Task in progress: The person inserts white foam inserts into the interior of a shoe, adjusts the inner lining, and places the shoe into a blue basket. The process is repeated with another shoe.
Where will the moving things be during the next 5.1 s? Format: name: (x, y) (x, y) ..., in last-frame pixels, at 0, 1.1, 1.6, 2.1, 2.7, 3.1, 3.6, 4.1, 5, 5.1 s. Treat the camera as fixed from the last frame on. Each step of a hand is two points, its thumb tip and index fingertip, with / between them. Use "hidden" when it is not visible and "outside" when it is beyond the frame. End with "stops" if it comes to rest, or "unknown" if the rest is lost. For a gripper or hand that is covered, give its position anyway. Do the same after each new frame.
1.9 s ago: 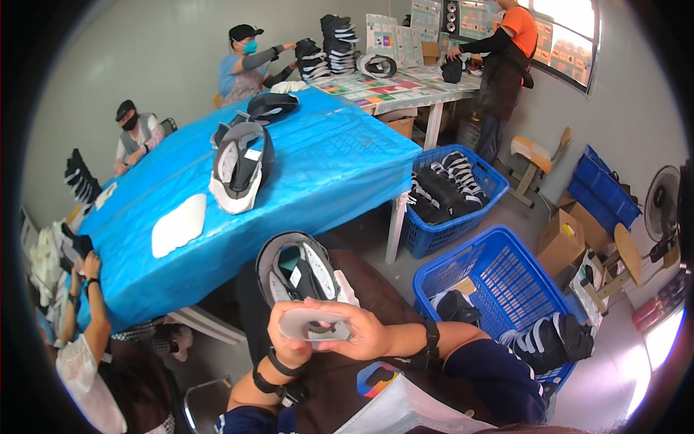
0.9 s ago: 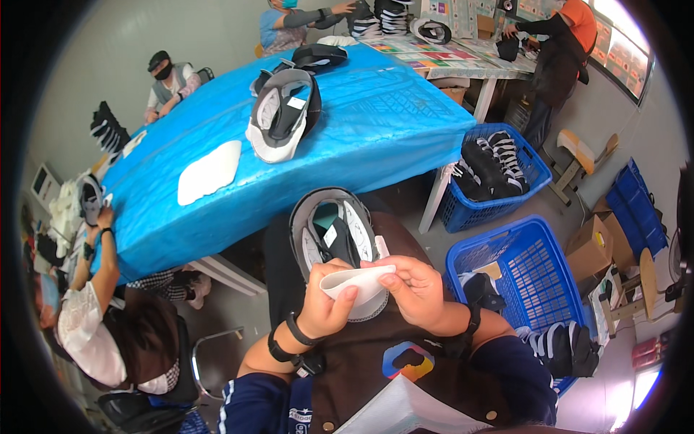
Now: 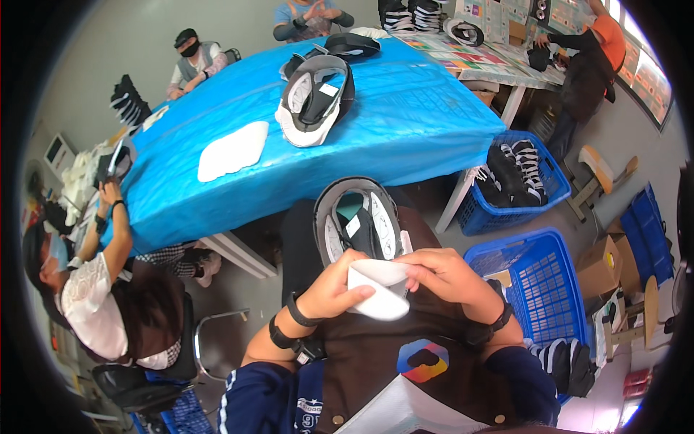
white foam insert: (378, 289) (418, 225) (430, 218) (373, 239) (388, 225) (365, 239) (362, 251) (360, 256) (356, 261) (357, 261)
grey and white shoe upper: (358, 226) (355, 283) (374, 307) (379, 325) (371, 317) (365, 318) (367, 325) (365, 322) (361, 318) (361, 318)
left hand: (372, 291)/(369, 268) (302, 286)/(305, 242) (332, 290)/(338, 312) (341, 319)/(345, 329) (335, 306)/(330, 310) (351, 290)/(345, 293) (338, 287)/(335, 291) (324, 270)/(330, 270) (295, 169)/(282, 147) (298, 162)/(284, 142)
right hand: (405, 273)/(394, 265) (431, 241)/(430, 247) (435, 228)/(426, 228) (406, 247)/(400, 251) (414, 241)/(408, 245) (398, 247)/(393, 251) (398, 256)/(396, 260) (396, 259)/(398, 263) stops

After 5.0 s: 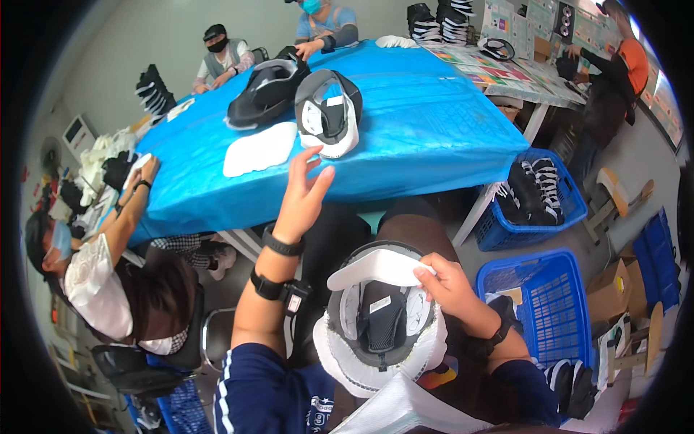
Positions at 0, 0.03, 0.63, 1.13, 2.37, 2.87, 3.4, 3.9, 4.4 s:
white foam insert: (380, 268) (380, 268) (391, 267) (390, 260) (375, 267) (364, 267) (354, 265) (361, 277) (373, 280)
grey and white shoe upper: (380, 323) (380, 323) (390, 312) (391, 306) (376, 321) (369, 321) (363, 324) (366, 328) (374, 325)
black shoe upper: (264, 93) (264, 93) (262, 95) (126, 142) (104, 88) hidden hidden hidden hidden
left hand: (326, 173)/(314, 151) (329, 166)/(316, 145) (258, 107)/(256, 99) (134, 156)/(132, 163) (77, 127)/(73, 115) unknown
right hand: (417, 270)/(415, 272) (417, 270)/(415, 272) (424, 271)/(422, 273) (424, 263)/(420, 266) (409, 271)/(409, 275) (398, 269)/(399, 271) (392, 268)/(395, 271) (398, 280)/(399, 281) (410, 286)/(411, 285)

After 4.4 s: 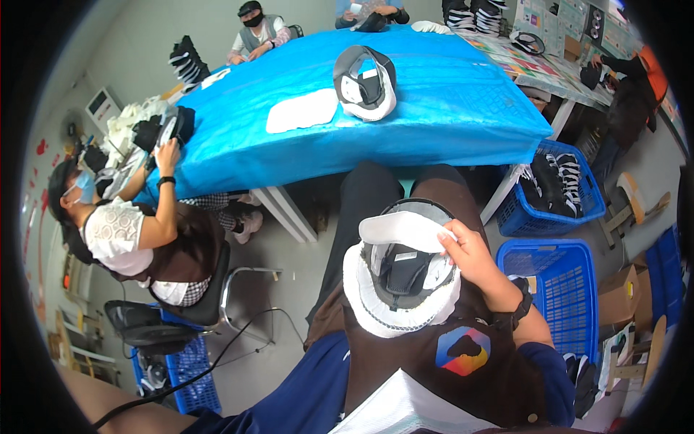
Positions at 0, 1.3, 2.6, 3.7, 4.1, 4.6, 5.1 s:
white foam insert: (406, 230) (410, 232) (422, 231) (444, 221) (427, 232) (422, 236) (422, 226)
grey and white shoe upper: (402, 273) (404, 275) (414, 275) (426, 277) (416, 282) (416, 284) (414, 278)
left hand: (163, 207)/(148, 199) (72, 202)/(56, 208) (142, 214)/(135, 221) (422, 215)/(419, 221) (400, 246)/(386, 249) (390, 243)/(373, 251) (386, 236)/(376, 241)
right hand: (439, 237)/(439, 239) (444, 240)/(443, 241) (449, 239)/(449, 244) (468, 230)/(464, 234) (449, 234)/(450, 236) (446, 241)/(448, 241) (449, 236)/(454, 239)

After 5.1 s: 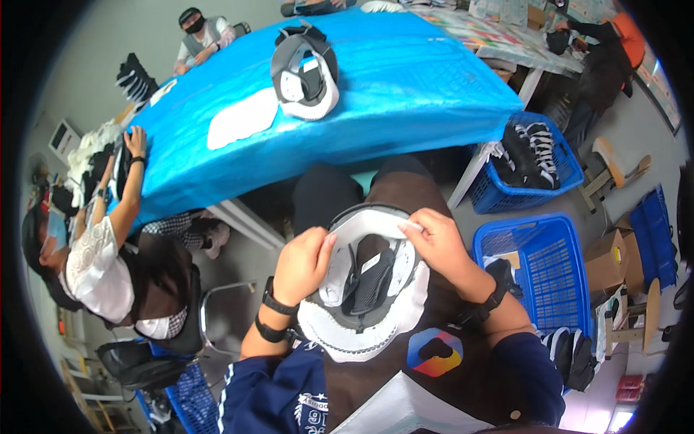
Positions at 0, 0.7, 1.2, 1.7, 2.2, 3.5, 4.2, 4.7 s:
white foam insert: (372, 222) (370, 235) (373, 237) (311, 181) (376, 238) (375, 229) (378, 225) (375, 217)
left hand: (333, 239)/(325, 245) (337, 246)/(330, 251) (339, 249)/(325, 257) (291, 211)/(302, 213) (335, 244)/(322, 249) (342, 240)/(334, 241) (348, 238)/(341, 237) (351, 229)/(344, 233)
right hand: (403, 229)/(411, 231) (400, 224)/(404, 227) (415, 222)/(413, 221) (554, 193)/(552, 180) (412, 243)/(400, 236) (405, 245)/(415, 246) (406, 240)/(416, 242) (387, 218)/(384, 198)

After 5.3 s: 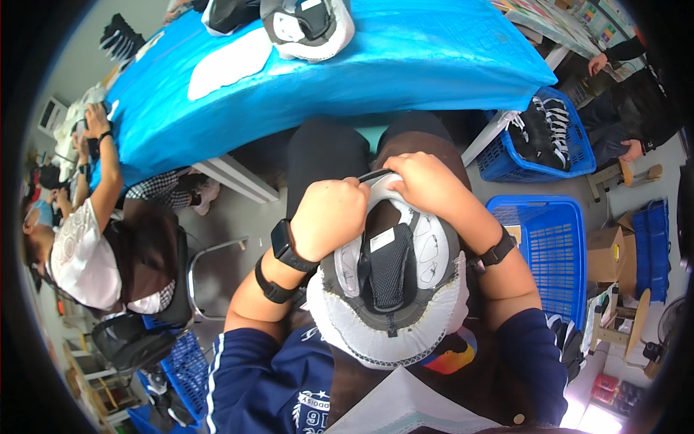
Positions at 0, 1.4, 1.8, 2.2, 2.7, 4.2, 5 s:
white foam insert: (382, 189) (391, 197) (392, 192) (406, 191) (401, 187) (393, 189) (402, 184)
left hand: (362, 200)/(352, 204) (376, 204)/(362, 202) (372, 203)/(354, 200) (381, 204)/(389, 172) (378, 203)/(377, 178) (379, 180)/(377, 177) (370, 171)/(372, 170)
right hand: (390, 185)/(388, 173) (401, 186)/(405, 179) (398, 186)/(396, 171) (624, 75)/(644, 74) unknown

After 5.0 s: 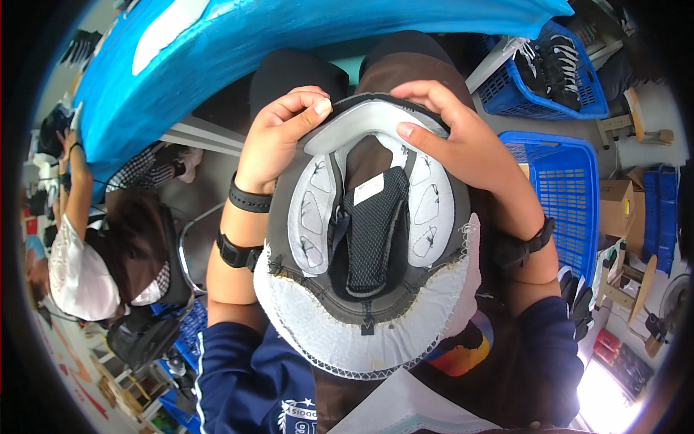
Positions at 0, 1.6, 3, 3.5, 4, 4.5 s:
white foam insert: (369, 119) (347, 106) (261, 106) (266, 106) (271, 105) (277, 103)
grey and white shoe upper: (368, 239) (376, 213) (320, 188) (326, 187) (331, 183) (338, 182)
left hand: (324, 107)/(328, 106) (232, 100)/(239, 99) (130, 214)/(129, 206) (122, 233)/(119, 225) (113, 253)/(109, 244) (104, 272)/(102, 261)
right hand: (406, 133)/(399, 99) (377, 91)/(359, 82) (278, 68)/(263, 57) (287, 69)/(271, 63) (296, 68)/(277, 62) (301, 67)/(282, 61)

